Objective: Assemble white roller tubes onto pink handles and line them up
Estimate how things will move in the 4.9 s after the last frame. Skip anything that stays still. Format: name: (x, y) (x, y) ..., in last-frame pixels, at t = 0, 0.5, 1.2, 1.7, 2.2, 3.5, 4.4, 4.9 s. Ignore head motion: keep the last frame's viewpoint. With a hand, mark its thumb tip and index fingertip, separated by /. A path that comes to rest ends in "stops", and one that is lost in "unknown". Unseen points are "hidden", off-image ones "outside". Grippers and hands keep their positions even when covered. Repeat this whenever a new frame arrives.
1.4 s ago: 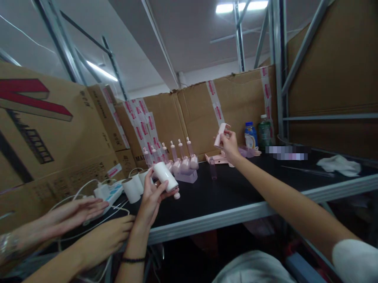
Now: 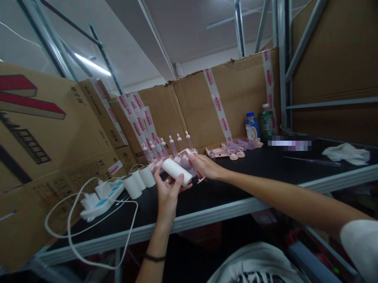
white roller tube: (177, 172) (183, 173) (183, 174) (182, 177) (184, 178) (187, 179) stops
pink roller frame: (193, 161) (191, 162) (192, 166) (193, 177) (195, 178) stops
left hand: (184, 175)/(164, 163) (190, 176)/(171, 164) (191, 178)/(172, 162) (192, 180)/(174, 164) (195, 182)/(177, 165) (196, 185)/(180, 165) (194, 181)/(180, 173) (195, 183)/(183, 175)
right hand: (189, 154)/(191, 167) (188, 158)/(189, 169) (188, 161)/(184, 168) (186, 160)/(186, 167) (188, 160)/(188, 165) (188, 160)/(188, 165) (196, 149)/(180, 162) (193, 153)/(180, 165)

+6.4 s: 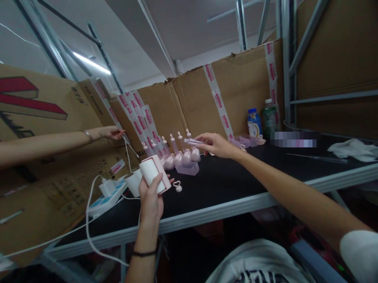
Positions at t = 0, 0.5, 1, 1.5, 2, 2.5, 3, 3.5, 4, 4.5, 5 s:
white roller tube: (151, 174) (159, 176) (163, 177) (165, 178) (162, 179) (161, 179) (160, 178) (161, 179) (159, 178) (152, 185) (144, 192)
pink roller frame: (161, 171) (167, 174) (172, 175) (173, 178) (171, 178) (169, 180) (169, 180) (170, 179) (168, 177) (162, 200) (142, 208)
translucent purple handle: (194, 142) (185, 164) (183, 169) (184, 173) (182, 173) (180, 175) (179, 175) (179, 176) (177, 174) (150, 177) (115, 178)
left hand: (164, 173)/(157, 167) (166, 174)/(162, 166) (174, 176)/(166, 165) (175, 177)/(171, 169) (172, 177)/(169, 169) (169, 178)/(170, 176) (169, 179)/(168, 172) (170, 178)/(169, 174) (166, 177)/(160, 165) (164, 182)/(161, 182) (130, 177)/(135, 181)
right hand: (196, 147)/(193, 144) (189, 165)/(189, 163) (187, 170)/(189, 170) (188, 178)/(188, 175) (188, 180)/(183, 175) (186, 178)/(179, 174) (186, 181)/(180, 176) (185, 183)/(179, 176) (183, 179)/(178, 172) (159, 183)/(155, 163) (173, 194)/(180, 191)

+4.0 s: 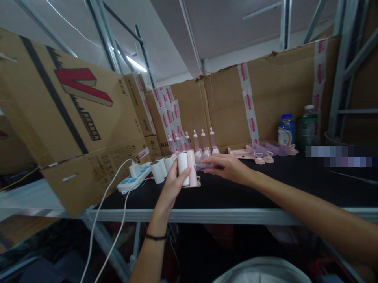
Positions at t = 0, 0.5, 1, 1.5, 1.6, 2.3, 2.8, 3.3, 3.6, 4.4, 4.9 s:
white roller tube: (184, 167) (177, 172) (170, 177) (162, 182) (163, 181) (160, 184) (161, 183) (158, 184) (156, 182) (157, 188) (177, 189)
pink roller frame: (192, 167) (185, 188) (167, 191) (167, 184) (166, 182) (165, 174) (167, 174) (163, 173) (161, 172) (159, 178) (179, 179)
translucent purple handle: (204, 166) (183, 163) (154, 159) (188, 164) (188, 165) (190, 167) (190, 168) (189, 168) (187, 165) (143, 162) (166, 162)
pink heart-loop cap: (198, 182) (198, 182) (195, 183) (194, 156) (194, 158) (195, 165) (194, 167) (193, 166) (192, 163) (138, 147) (162, 147)
translucent purple roller cover: (208, 168) (208, 168) (208, 168) (208, 168) (208, 168) hidden hidden hidden hidden (190, 187) (177, 199)
left hand: (191, 167)/(185, 156) (188, 172)/(186, 171) (161, 161)/(164, 166) (190, 170)/(191, 166) (192, 171)/(191, 169) (194, 173)/(191, 173) (194, 173)/(192, 177) (194, 172)/(189, 172) (191, 170)/(187, 171) (157, 163)/(150, 161) (177, 165)/(169, 161)
right hand: (207, 173)/(203, 165) (187, 171)/(184, 152) (192, 186)/(199, 184) (191, 154)/(200, 162) (191, 157)/(199, 164) (193, 162)/(201, 169) (193, 165)/(201, 171) (193, 159)/(201, 170) (191, 155)/(197, 168) (202, 189)/(193, 169) (190, 202)/(183, 174)

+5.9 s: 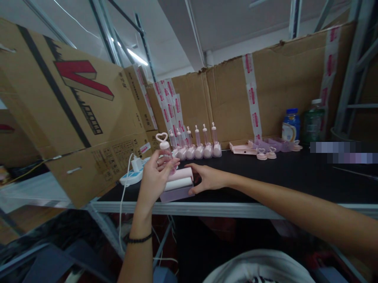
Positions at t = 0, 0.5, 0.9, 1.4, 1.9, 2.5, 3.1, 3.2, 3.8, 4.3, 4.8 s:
white roller tube: (178, 184) (177, 185) (176, 187) (177, 184) (176, 185) (180, 180) (183, 176) (183, 176) (183, 178) (184, 181) (215, 173)
pink roller frame: (180, 174) (179, 175) (178, 177) (179, 175) (178, 175) (180, 172) (183, 168) (183, 169) (182, 173) (185, 174) (218, 164)
translucent purple handle: (167, 156) (168, 158) (168, 158) (168, 157) (169, 156) (176, 157) (184, 154) (182, 155) (180, 159) (182, 158) (217, 151)
pink heart-loop cap: (163, 141) (165, 143) (165, 143) (165, 142) (165, 141) (171, 140) (184, 139) (182, 139) (177, 143) (179, 143) (216, 137)
translucent purple roller cover: (176, 194) (176, 194) (174, 196) (176, 194) (176, 194) (180, 186) (183, 181) (183, 181) (183, 182) (183, 184) (217, 178)
left hand: (178, 160)/(171, 156) (180, 162)/(172, 156) (180, 163)/(172, 158) (181, 162)/(174, 155) (179, 162)/(174, 156) (172, 167)/(173, 166) (177, 173)/(177, 165) (178, 176)/(177, 165) (176, 178)/(177, 173) (179, 173)/(181, 172) (183, 168)/(186, 167)
right hand: (190, 197)/(182, 170) (189, 197)/(182, 169) (189, 197)/(182, 170) (190, 196)/(182, 170) (190, 196)/(182, 170) (191, 188)/(187, 164) (192, 186)/(186, 166) (193, 186)/(186, 168) (193, 185)/(187, 173) (188, 195)/(185, 177) (218, 188)/(216, 175)

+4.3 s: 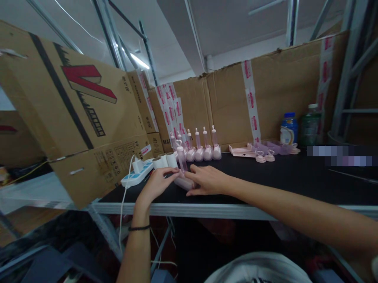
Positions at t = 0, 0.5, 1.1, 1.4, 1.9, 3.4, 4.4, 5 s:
white roller tube: (184, 182) (215, 175) (231, 162) (227, 157) (224, 152) stops
pink roller frame: (186, 176) (218, 167) (233, 153) (227, 150) (224, 146) stops
translucent purple handle: (182, 160) (217, 153) (232, 142) (226, 140) (224, 136) stops
pink heart-loop cap: (180, 145) (216, 140) (231, 130) (226, 128) (223, 126) stops
translucent purple roller cover: (184, 186) (217, 180) (233, 166) (228, 162) (225, 156) (226, 153) stops
left hand: (180, 175)/(182, 174) (184, 170)/(186, 169) (187, 174)/(189, 175) stops
right hand: (189, 197)/(185, 179) (218, 190)/(215, 177) (236, 164)/(230, 158) (231, 160)/(226, 155) (227, 152)/(223, 149) (265, 116)/(264, 116) (281, 143)/(278, 142) (268, 147)/(273, 148)

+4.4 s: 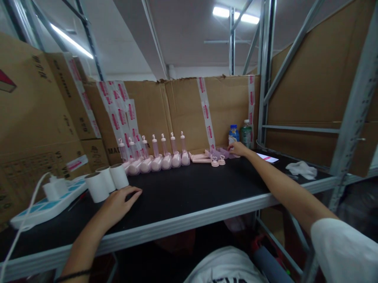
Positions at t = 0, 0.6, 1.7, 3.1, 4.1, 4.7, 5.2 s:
pink heart-loop cap: (214, 162) (214, 162) (165, 185) stops
pink round end disc: hidden hidden hidden (223, 162) (173, 187) stops
pink round end disc: hidden hidden hidden (223, 163) (174, 185) (185, 184) (184, 183)
right hand: (230, 152)/(228, 151) (221, 156)/(224, 156) (163, 184)/(167, 182) (223, 166)/(220, 161) (172, 191)/(167, 181) (185, 189)/(180, 177) (212, 139)/(212, 139)

